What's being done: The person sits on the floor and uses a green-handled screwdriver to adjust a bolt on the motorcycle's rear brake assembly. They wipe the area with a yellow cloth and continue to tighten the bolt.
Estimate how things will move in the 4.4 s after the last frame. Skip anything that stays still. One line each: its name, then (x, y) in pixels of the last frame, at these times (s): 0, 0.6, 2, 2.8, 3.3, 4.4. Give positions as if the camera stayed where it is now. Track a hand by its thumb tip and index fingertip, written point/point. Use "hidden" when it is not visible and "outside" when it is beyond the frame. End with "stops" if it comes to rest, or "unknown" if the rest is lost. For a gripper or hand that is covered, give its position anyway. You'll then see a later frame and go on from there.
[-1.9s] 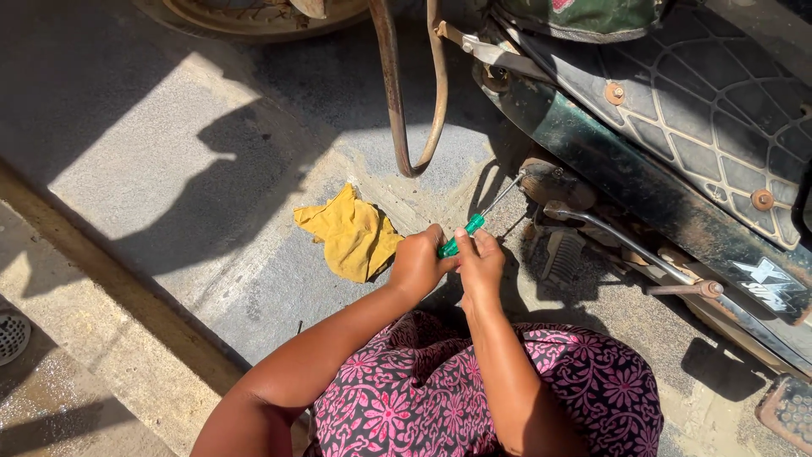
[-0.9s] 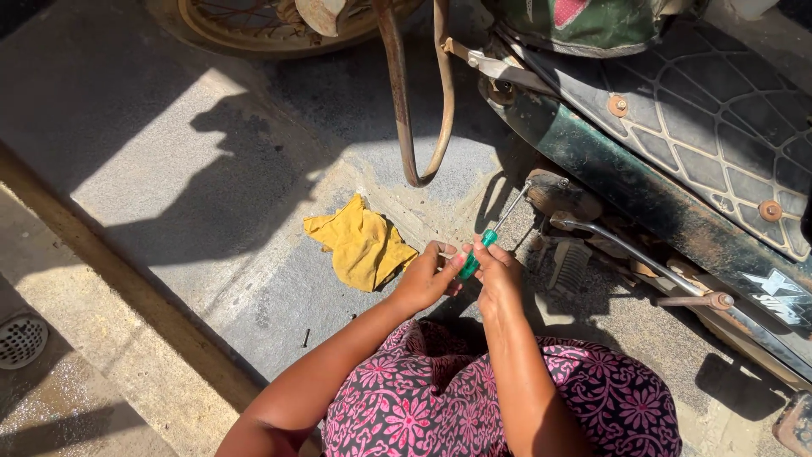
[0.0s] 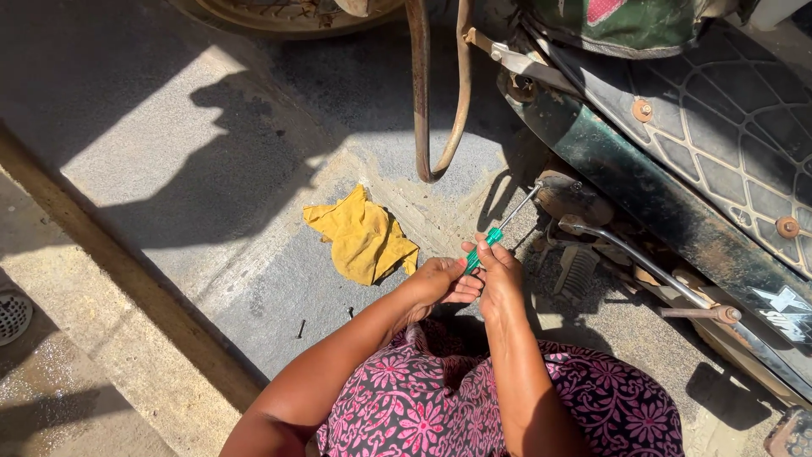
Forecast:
left hand: (466, 260)/(475, 277) (468, 262)/(475, 282) (461, 266)/(459, 267) (459, 256)/(471, 276) (466, 267)/(455, 242) (455, 256)/(464, 259)

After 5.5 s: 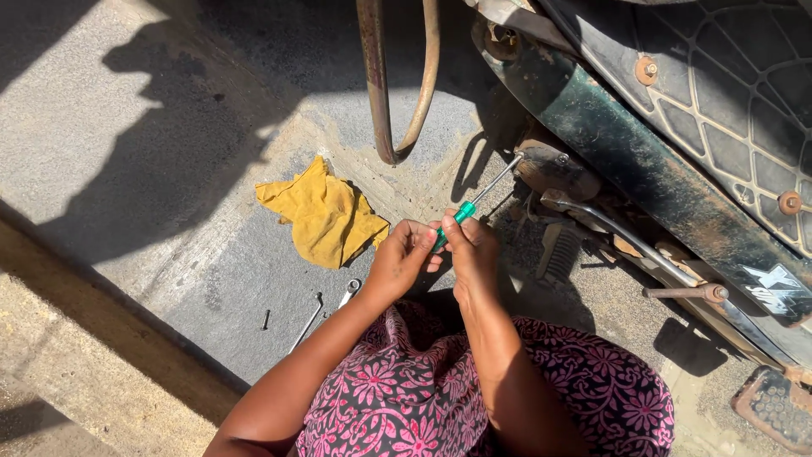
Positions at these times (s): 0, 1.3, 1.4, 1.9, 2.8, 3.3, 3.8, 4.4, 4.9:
green-handled screwdriver: (466, 211) (470, 213) (467, 210) (468, 209) (472, 206) (476, 210) (490, 214) (476, 212) (474, 212)
left hand: (432, 239)/(434, 238) (443, 247)/(444, 249) (439, 237)/(452, 256) (447, 246)/(436, 226) (434, 230)/(443, 243) (453, 254)/(440, 237) (466, 255)/(469, 252) (447, 244)/(459, 259) (453, 255)/(434, 246)
right hand: (448, 220)/(445, 213) (450, 219)/(453, 208) (449, 218)/(451, 208) (456, 217)/(453, 222) (456, 217)/(457, 210) (464, 219)/(461, 219) (486, 218)/(477, 212) (471, 215)/(466, 208) (462, 217)/(461, 216)

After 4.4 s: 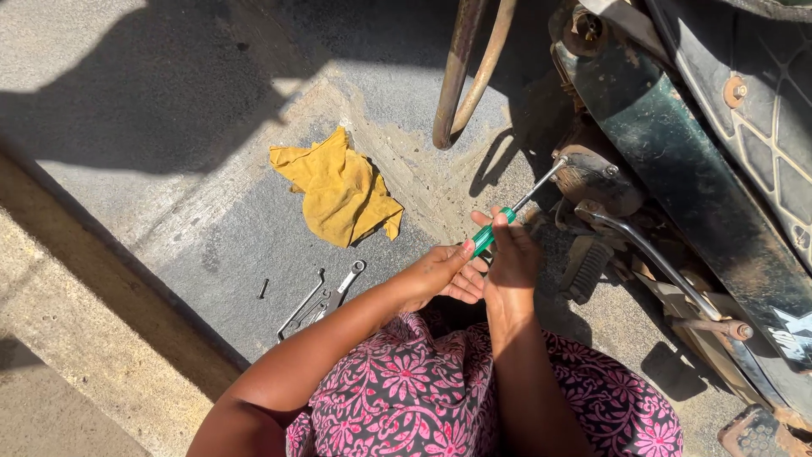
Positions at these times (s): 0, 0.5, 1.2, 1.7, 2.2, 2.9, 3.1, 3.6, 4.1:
green-handled screwdriver: (506, 216) (504, 215) (503, 209) (500, 203) (501, 206) (506, 208) (509, 204) (500, 203) (523, 219)
left hand: (472, 245)/(480, 262) (478, 257)/(458, 245) (465, 237)/(463, 240) (464, 236)/(462, 218) (466, 233)/(469, 233) (476, 242)/(476, 239) (482, 249)/(476, 225) (470, 235)/(469, 245) (488, 256)/(472, 246)
right hand: (501, 218)/(494, 209) (490, 219)/(487, 216) (490, 217)/(483, 225) (482, 216)/(478, 219) (487, 217)/(481, 213) (491, 213)/(503, 197) (489, 210)/(489, 211) (490, 211)/(479, 206) (508, 225)/(496, 225)

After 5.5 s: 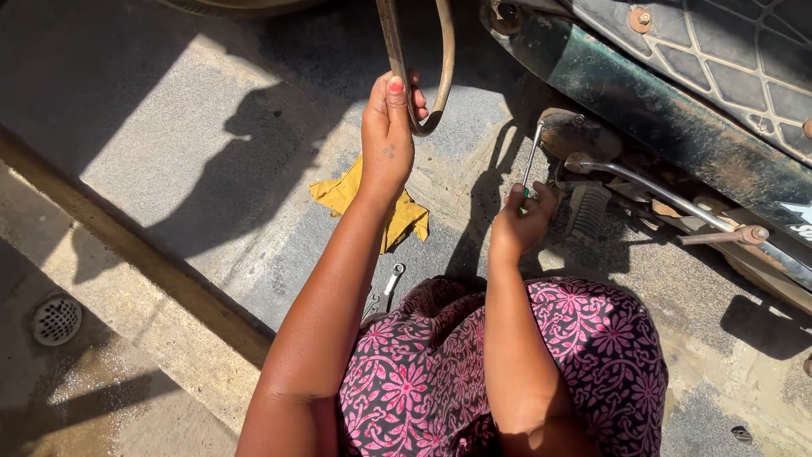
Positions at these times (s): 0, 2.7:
green-handled screwdriver: (524, 193) outside
left hand: (396, 80)/(422, 82) (351, 257)/(345, 262)
right hand: (517, 186)/(527, 182) outside

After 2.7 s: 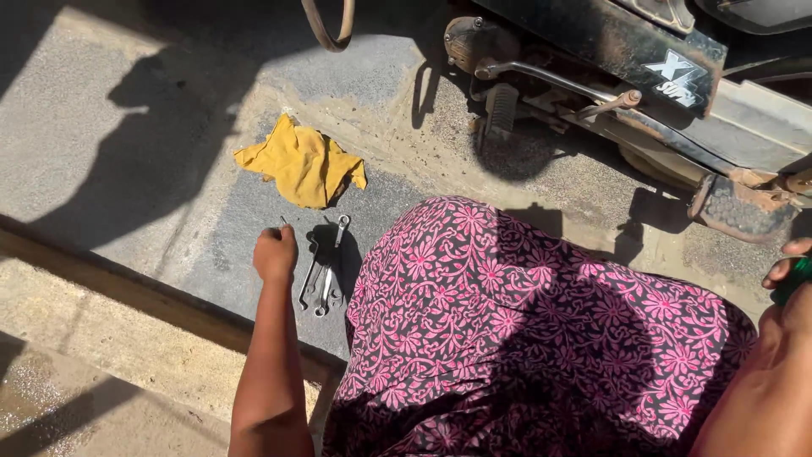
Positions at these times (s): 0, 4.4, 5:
green-handled screwdriver: (797, 277) (725, 215) (602, 178)
yellow cloth: (301, 163) (317, 122) (428, 152)
left hand: (288, 229)/(284, 237) (316, 159)/(315, 158) (358, 135)/(357, 128)
right hand: outside/(794, 265) (700, 232)/(707, 226) (601, 193)/(609, 163)

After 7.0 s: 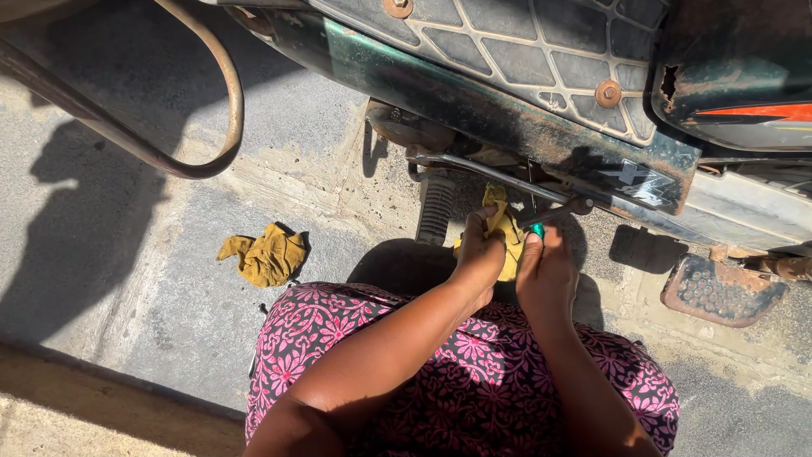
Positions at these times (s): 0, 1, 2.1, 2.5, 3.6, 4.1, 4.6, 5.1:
green-handled screwdriver: (537, 228) (517, 221) (517, 214) (515, 224) (513, 218) (515, 216) (519, 224) (510, 223)
yellow cloth: (501, 230) (493, 304) (505, 285) (485, 257) (500, 286) (494, 285) (501, 286) (493, 286)
left hand: (499, 235)/(496, 210) (509, 256)/(495, 256) (520, 255)/(525, 261) (520, 276)/(491, 245) (509, 253)/(501, 242) (516, 259)/(508, 255) (518, 269)/(498, 248) (504, 259)/(499, 250)
right hand: (533, 235)/(536, 230) (526, 226)/(523, 212) (525, 221)/(511, 229) (515, 234)/(511, 237) (517, 236)/(512, 230) (516, 231)/(506, 229) (511, 240)/(511, 235) (513, 236)/(503, 233)

